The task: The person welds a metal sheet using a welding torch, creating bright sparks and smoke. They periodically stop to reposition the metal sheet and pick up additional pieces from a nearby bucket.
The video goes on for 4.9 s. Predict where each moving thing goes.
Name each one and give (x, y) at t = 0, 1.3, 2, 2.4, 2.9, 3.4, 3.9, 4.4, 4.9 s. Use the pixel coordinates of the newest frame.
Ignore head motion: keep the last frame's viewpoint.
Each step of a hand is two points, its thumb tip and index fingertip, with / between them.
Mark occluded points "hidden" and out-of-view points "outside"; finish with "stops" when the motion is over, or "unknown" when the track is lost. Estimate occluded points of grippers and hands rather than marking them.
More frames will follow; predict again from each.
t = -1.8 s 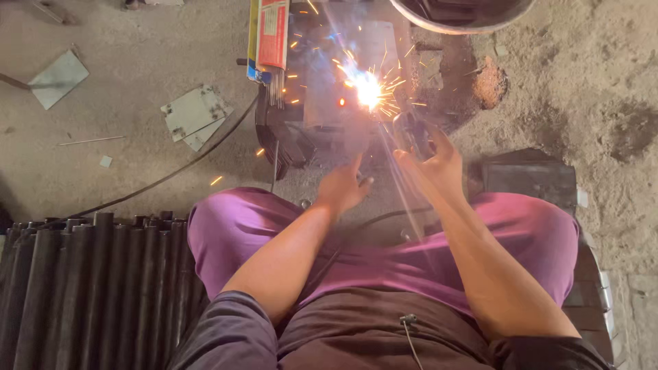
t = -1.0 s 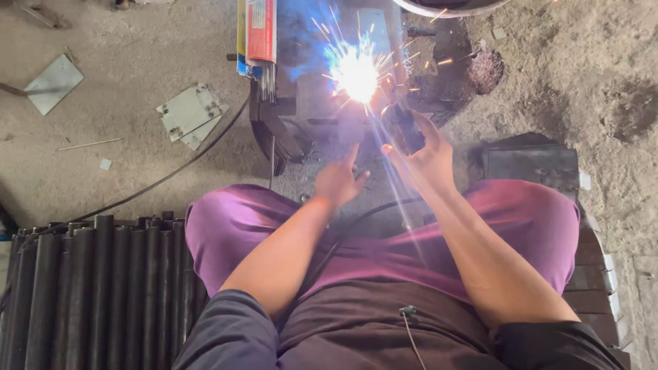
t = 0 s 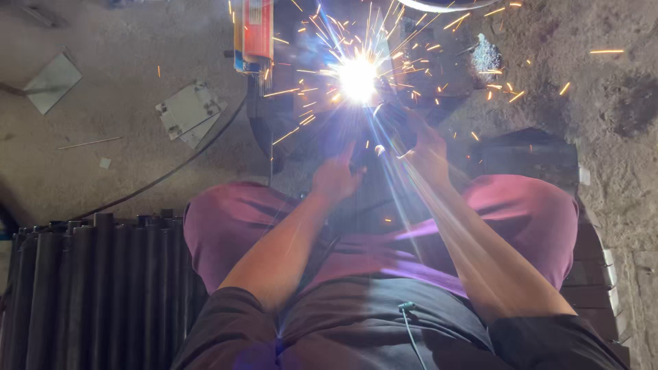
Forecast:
black welding electrode holder: (396, 123) (415, 107) (414, 94) (404, 96) (400, 102) (400, 92) (401, 92) (395, 94) (392, 91)
metal sheet with welded bracket: (344, 74) (342, 71) (344, 97) (352, 85) (365, 82) (361, 72) stops
left hand: (364, 171)/(350, 139) (337, 139)/(350, 144) (294, 147)/(312, 162) (284, 113)/(294, 134) (291, 135)/(294, 131) (289, 129)/(290, 127) (286, 130)/(286, 124) (289, 130)/(289, 126) (285, 129)/(286, 121)
right hand: (380, 150)/(405, 110) (397, 123)/(416, 98) (406, 117)/(423, 92) (399, 119)/(414, 97) (391, 118)/(403, 96) (396, 113)/(400, 87) (397, 109)/(399, 90) (391, 116)/(406, 88) (390, 113)/(400, 90)

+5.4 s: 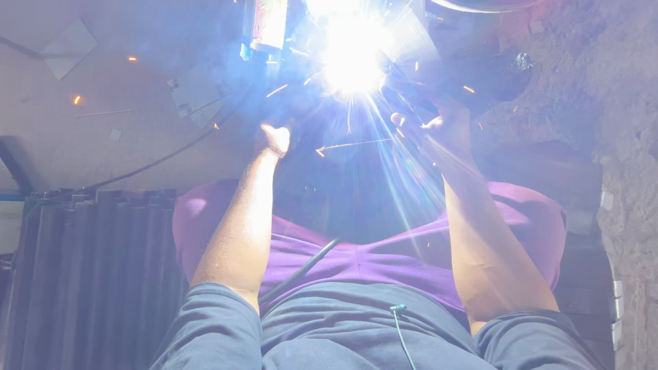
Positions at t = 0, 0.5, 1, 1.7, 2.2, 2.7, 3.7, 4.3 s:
black welding electrode holder: (405, 95) (403, 96) (407, 102) (405, 103) (458, 80) (645, 175) (613, 260) hidden
metal sheet with welded bracket: (365, 65) (366, 68) (368, 71) (370, 71) (377, 73) (377, 73) (388, 88) (513, 146)
left hand: (292, 122)/(293, 116) (291, 122)/(288, 117) (293, 126)/(290, 116) (294, 121)/(290, 114) (308, 138)/(305, 137) (380, 253)/(391, 240) (315, 111)/(321, 122) (419, 73)/(422, 81)
right hand: (397, 118)/(405, 84) (395, 120)/(406, 87) (397, 124)/(408, 90) (394, 123)/(397, 86) (471, 80)/(465, 72) outside/(634, 181) outside (569, 173)/(519, 174)

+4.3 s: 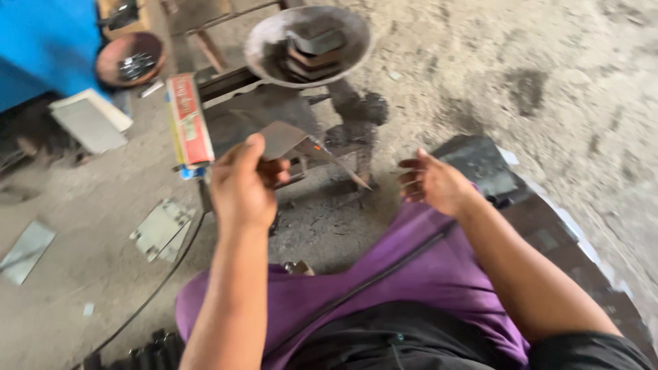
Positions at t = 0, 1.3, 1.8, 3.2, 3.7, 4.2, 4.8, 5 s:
metal sheet with welded bracket: (319, 154) (498, 159) (505, 160) stops
curved grey metal sheet: hidden hidden hidden (248, 245) (251, 240) (226, 261) (127, 211) (247, 125)
left hand: (252, 139)/(262, 142) (229, 182)/(248, 189) (223, 199)/(236, 205) (269, 250)/(265, 256) (269, 249)/(263, 252) (228, 273)/(232, 277) (129, 264)/(126, 258) (208, 190)/(208, 179)
right hand: (421, 151)/(398, 167) (495, 162)/(486, 163) (459, 157)/(446, 159) (414, 198)/(410, 197) (412, 206)/(411, 203) (408, 215)/(407, 210) (402, 184)/(402, 183) (410, 154)/(402, 149)

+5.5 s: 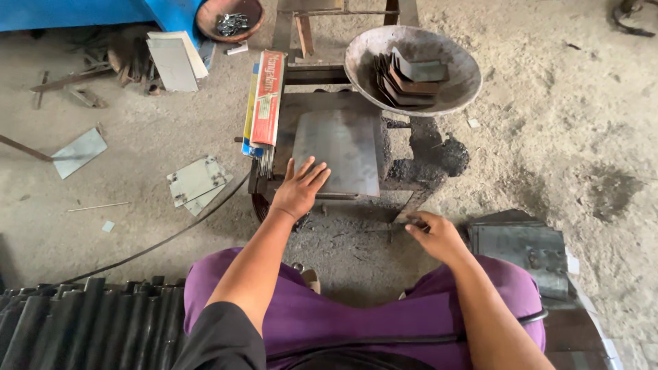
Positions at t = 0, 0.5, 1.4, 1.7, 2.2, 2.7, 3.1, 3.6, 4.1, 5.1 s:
bent metal bracket: hidden hidden hidden hidden hidden hidden hidden hidden (388, 166) (385, 234)
stack of bent metal brackets: (411, 79) (411, 79) (411, 79) (399, 111) (404, 109) (426, 106) (415, 112) (416, 109) (415, 101) (415, 101)
round metal bowl: (413, 71) (413, 71) (413, 71) (413, 71) (399, 102) (416, 86) stops
left hand: (311, 186)/(327, 170) (329, 195)/(326, 170) (405, 84)/(380, 63) (394, 86)/(369, 81) (400, 86)/(391, 85) (409, 126)/(405, 122) (396, 134)/(396, 126) (407, 136)/(403, 133) (366, 142)/(363, 144) (369, 233)/(377, 231)
right hand: (408, 227)/(410, 215) (389, 232)/(389, 218) (385, 238)/(379, 221) (379, 245)/(370, 232) (379, 241)/(371, 228) (376, 240)/(368, 225) (375, 239)/(370, 224) (376, 238)/(371, 222) (406, 200)/(409, 188) (419, 233)/(414, 208)

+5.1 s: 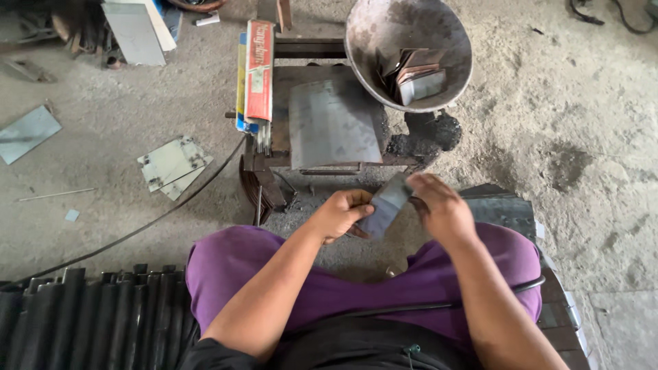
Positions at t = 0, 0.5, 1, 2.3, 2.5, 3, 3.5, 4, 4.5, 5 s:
black welding electrode holder: hidden hidden hidden (397, 140) (397, 140) (389, 148) (396, 145) (433, 159) (440, 159) (402, 140)
bent metal bracket: (386, 205) (335, 161) stops
left hand: (369, 204)/(376, 203) (329, 177)/(332, 171) (327, 176)/(330, 171) stops
right hand: (419, 202)/(414, 178) (540, 232)/(546, 245) (536, 223)/(519, 226) (385, 154)/(397, 135) (385, 154)/(398, 135) (373, 165)/(395, 141) (383, 161)/(400, 140) (440, 140)/(435, 144) (450, 145)/(446, 152) (391, 155)/(406, 142)

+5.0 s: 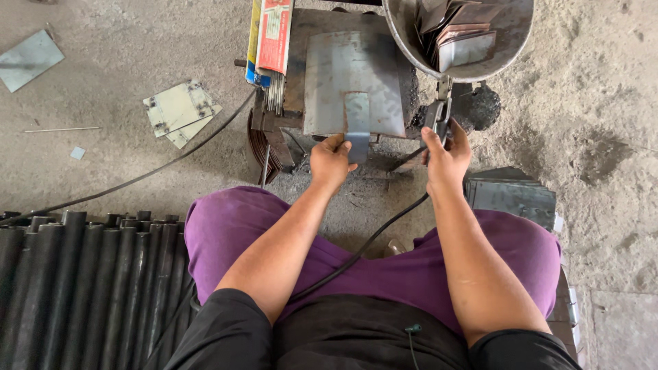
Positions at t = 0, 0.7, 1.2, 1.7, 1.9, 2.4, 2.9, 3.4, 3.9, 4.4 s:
black welding electrode holder: (441, 115) (476, 143) (470, 144) (471, 142) (469, 143) (430, 125) (419, 126) (408, 129) (403, 130) (398, 126)
right hand: (426, 131)/(445, 118) (490, 129)/(481, 136) (481, 131)/(474, 136) (482, 129)/(476, 135) (478, 129)/(474, 133) (414, 143)/(436, 124) (404, 149)/(432, 122) (392, 154)/(421, 123) (389, 155)/(418, 124) (381, 149)/(410, 123)

